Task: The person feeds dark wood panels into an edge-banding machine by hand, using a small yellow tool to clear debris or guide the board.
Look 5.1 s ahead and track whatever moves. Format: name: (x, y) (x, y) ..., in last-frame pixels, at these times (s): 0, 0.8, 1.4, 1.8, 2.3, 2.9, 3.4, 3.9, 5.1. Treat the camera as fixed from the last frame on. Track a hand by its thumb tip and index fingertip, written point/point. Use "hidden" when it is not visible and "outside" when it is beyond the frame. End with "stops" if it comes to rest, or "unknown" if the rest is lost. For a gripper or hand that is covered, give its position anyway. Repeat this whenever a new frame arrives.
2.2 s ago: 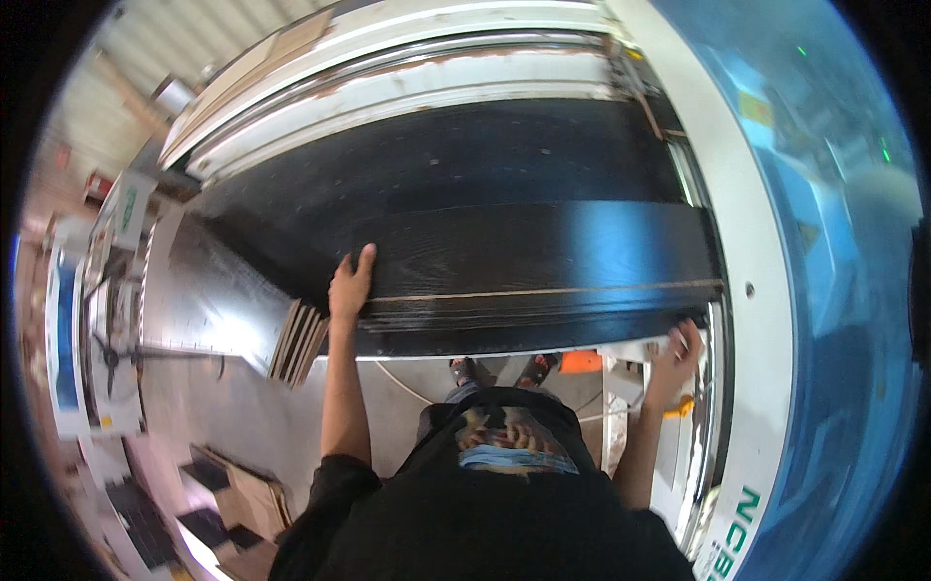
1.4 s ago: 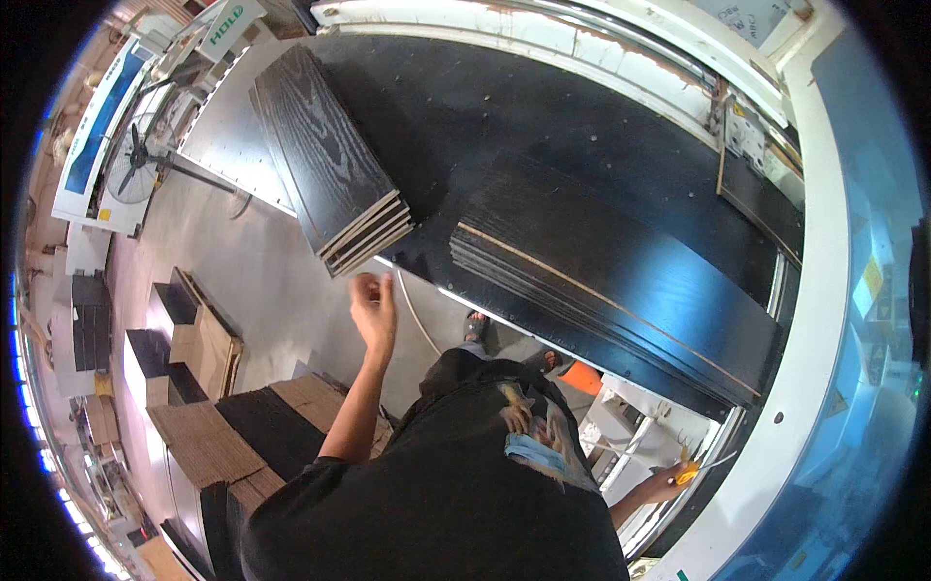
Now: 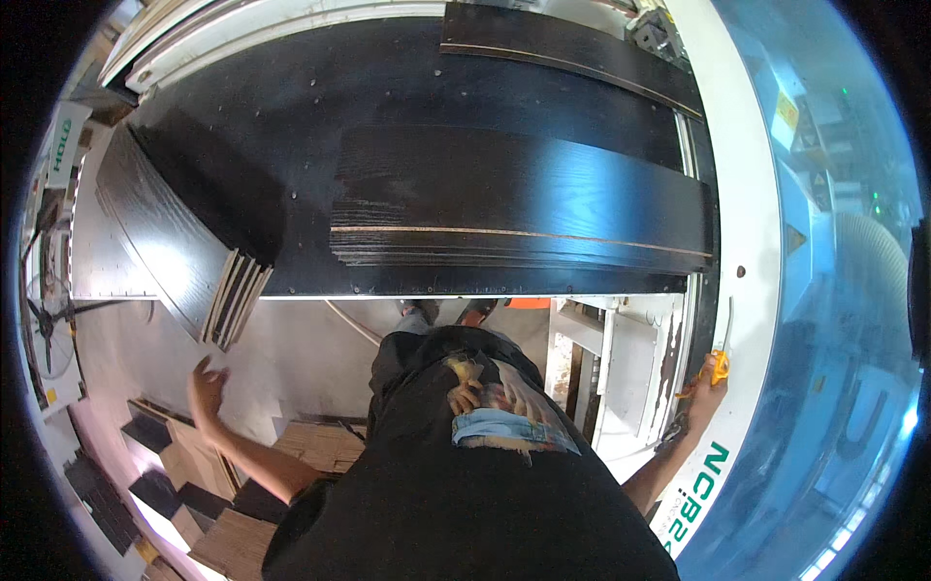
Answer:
yellow air blow gun: (717, 366) (646, 390) (587, 357) (592, 348) (649, 381) (650, 344) (706, 254) (613, 206) (680, 344)
dark wood-grain panel: (575, 46) (575, 46) (575, 46) (575, 46) (575, 46) (575, 46) (575, 46) (583, 51) (485, 69)
dark wood-grain panel: (531, 189) (554, 177) (560, 200) (561, 202) (562, 206) (566, 203) (569, 195) (499, 195) (499, 195)
left hand: (223, 374)/(207, 357) (508, 138)/(497, 99) (499, 168)/(490, 134) (578, 171)/(554, 144) (581, 179)/(551, 160) (576, 173)/(555, 154) (571, 171)/(562, 161) (542, 78)/(533, 44) (377, 121)/(378, 76)
right hand: (713, 357)/(704, 362) (640, 378)/(629, 374) (577, 356)/(564, 357) (582, 345)/(572, 345) (641, 369)/(630, 371) (632, 340)/(624, 345) (689, 253)/(697, 258) (601, 208)/(607, 212) (671, 335)/(677, 339)

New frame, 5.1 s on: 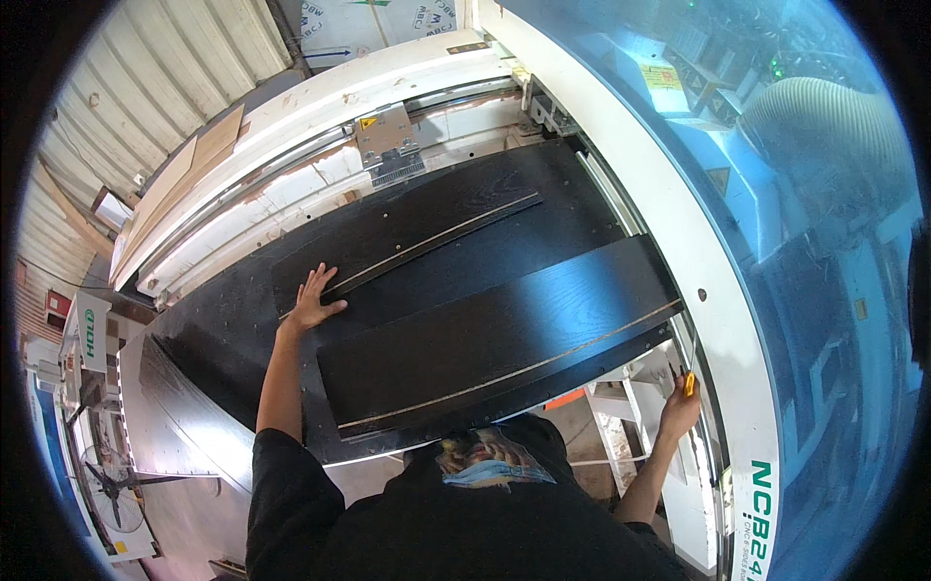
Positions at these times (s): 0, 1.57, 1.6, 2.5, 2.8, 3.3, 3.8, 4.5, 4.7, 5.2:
yellow air blow gun: (688, 383) hidden hidden hidden hidden (669, 408) stops
dark wood-grain panel: (407, 232) (367, 272) (366, 271) (214, 418) (206, 429) (206, 431) (190, 418) stops
dark wood-grain panel: (502, 331) (502, 331) (502, 331) (502, 331) (502, 331) (474, 341) (500, 331) (477, 263) (473, 243) (469, 215)
left hand: (347, 308)/(334, 268) (257, 330)/(241, 331) (250, 335)/(235, 337) (227, 437)/(205, 441) (223, 444)/(204, 450) (209, 448)/(193, 451) (358, 359)/(333, 327) (356, 311)/(344, 286) (349, 322)/(345, 304) (363, 307)/(349, 271)
right hand: (679, 377)/(690, 376) (534, 198)/(540, 198) (535, 199)/(539, 198) (354, 461)/(338, 457) (372, 427)/(362, 428) (435, 385)/(427, 367) (524, 385)/(512, 343) (493, 303)/(487, 271) (484, 292)/(481, 264) (488, 264)/(484, 228)

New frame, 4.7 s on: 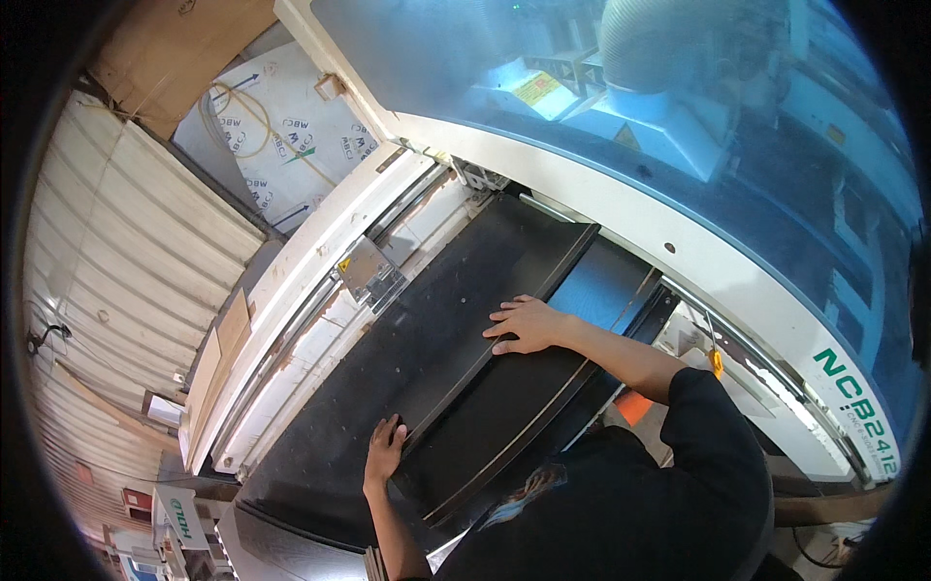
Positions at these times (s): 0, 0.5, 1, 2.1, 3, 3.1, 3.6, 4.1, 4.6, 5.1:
dark wood-grain panel: (473, 320) (462, 296) (451, 275) (453, 258) (451, 261) (452, 262) (454, 261) (453, 260) (454, 258) (483, 221)
left hand: (402, 428)/(395, 416) (411, 412)/(389, 388) (399, 383)/(381, 361) (418, 337)/(387, 329) (418, 333)/(388, 332) (419, 333)/(389, 331) (421, 332)/(389, 330) (420, 334)/(388, 333) (414, 339)/(384, 335) (416, 337)/(388, 328)
right hand: (495, 355)/(486, 334) (497, 330)/(480, 302) (491, 288)/(471, 269) (505, 259)/(507, 221) (486, 264)/(503, 223) (487, 263)/(504, 222) (490, 262)/(506, 221) (488, 263)/(504, 223) (475, 270)/(493, 235) (695, 350)/(711, 333)

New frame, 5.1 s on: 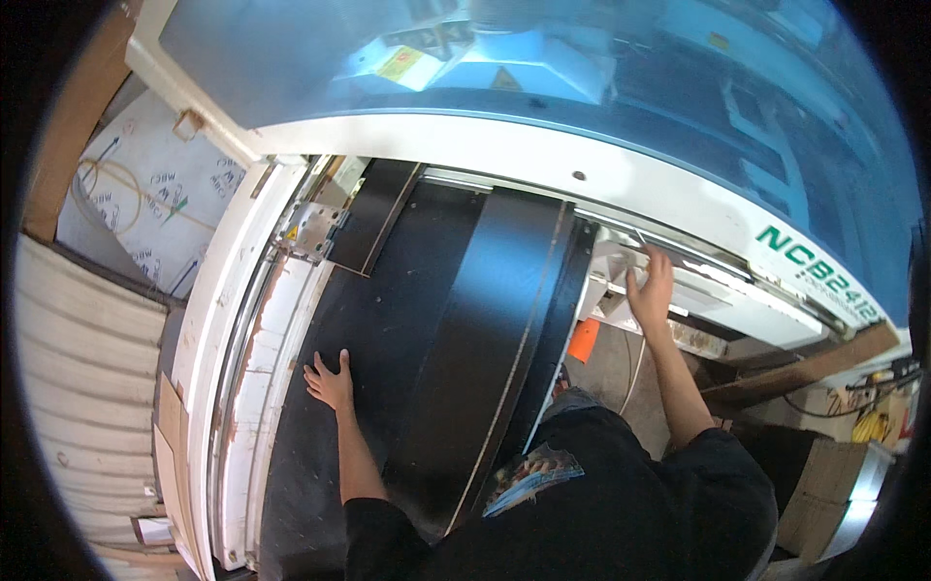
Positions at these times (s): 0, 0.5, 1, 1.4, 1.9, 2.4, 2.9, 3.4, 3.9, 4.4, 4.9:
yellow air blow gun: (653, 264) (650, 262) (664, 242) (674, 210) (669, 217) (671, 215) (667, 216) (662, 225) (664, 207) (655, 227) hidden
stack of dark wood panels: (473, 349) (481, 348) (463, 379) stops
left hand: (345, 352)/(314, 353) (449, 356)/(423, 331) (392, 499)/(368, 496) (474, 511)/(431, 508) (473, 507)/(438, 501) (471, 507)/(446, 500) (471, 504)/(462, 507) (472, 503)/(451, 502) (469, 504)/(450, 501) stops
right hand: (631, 268)/(643, 247) (638, 271)/(653, 270) (646, 255)/(657, 234) (658, 209)/(660, 206) (656, 224)/(670, 222) (654, 234)/(665, 229) (654, 236)/(666, 229) (646, 259)/(658, 251) (652, 214)/(652, 195) (645, 240)/(650, 218) (583, 255)/(581, 231)

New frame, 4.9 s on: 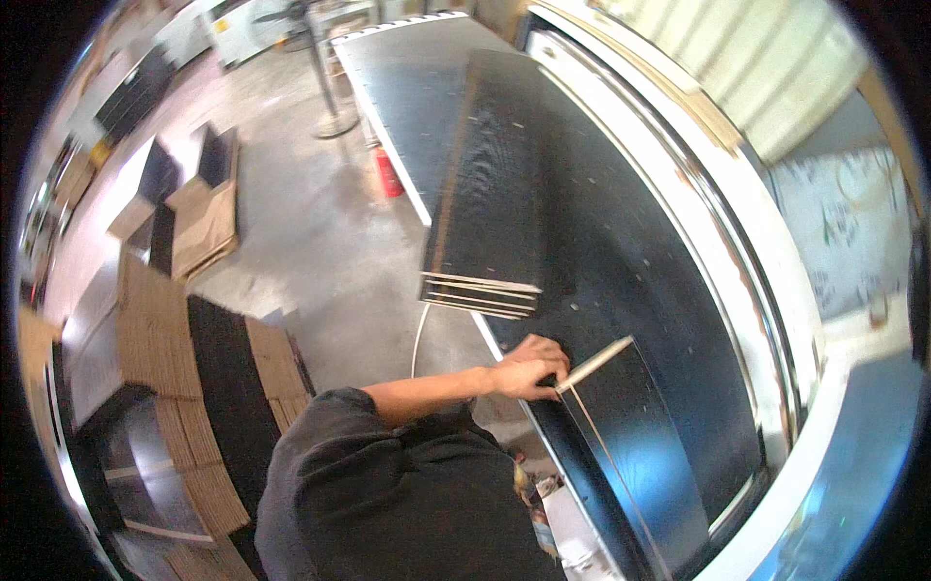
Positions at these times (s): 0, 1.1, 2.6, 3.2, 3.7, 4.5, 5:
yellow air blow gun: hidden hidden outside outside outside (568, 542) outside
stack of dark wood panels: (640, 458) (640, 458) (640, 458) (640, 458) (640, 458) (651, 481) (652, 480)
left hand: (554, 396)/(561, 381) (552, 397)/(558, 382) (526, 374)/(541, 359) (527, 375)/(541, 359) (524, 375)/(559, 349) (654, 433)/(666, 416) (668, 454)/(668, 436)
right hand: (607, 558)/(620, 563) (605, 553)/(616, 563) outside outside outside (562, 539)/(562, 543) outside

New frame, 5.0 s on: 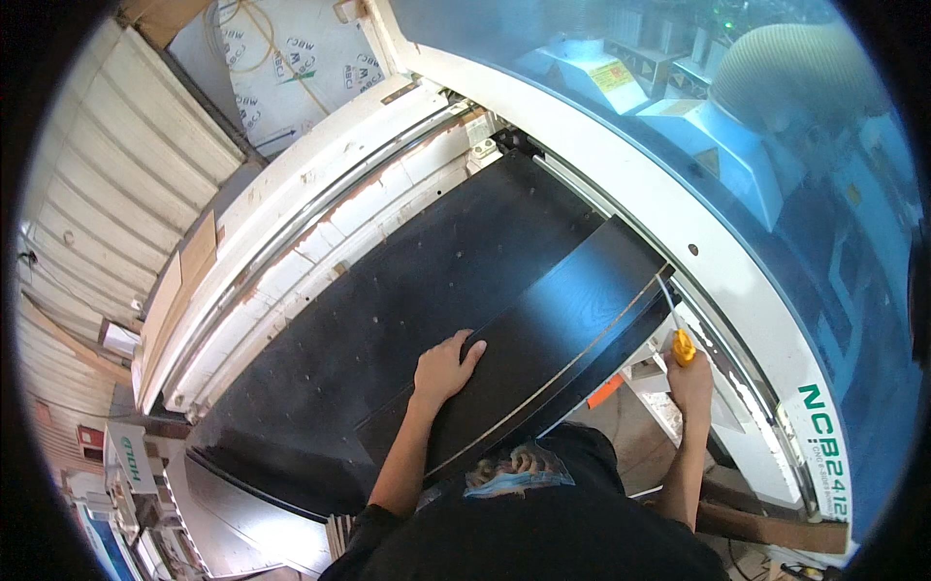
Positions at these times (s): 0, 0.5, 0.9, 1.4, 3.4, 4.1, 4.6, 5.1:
yellow air blow gun: (682, 346) (626, 373) (652, 345) (587, 426) (641, 333) (712, 340) (706, 344) hidden
dark wood-grain panel: hidden (529, 153) (529, 153) (529, 153) (529, 153) (443, 236) (414, 288) (402, 288)
left hand: (482, 344)/(469, 333) (482, 341)/(468, 331) (483, 342)/(469, 330) (476, 339)/(470, 332) (481, 300)/(466, 268) (442, 295)/(418, 265) (352, 369)/(330, 357) (359, 383)/(331, 374)
right hand: (667, 354)/(684, 361) (612, 384)/(626, 379) (636, 356)/(651, 359) (583, 443)/(590, 428) (618, 336)/(636, 359) (699, 329)/(708, 332) (701, 331)/(707, 319) (528, 228)/(533, 198)

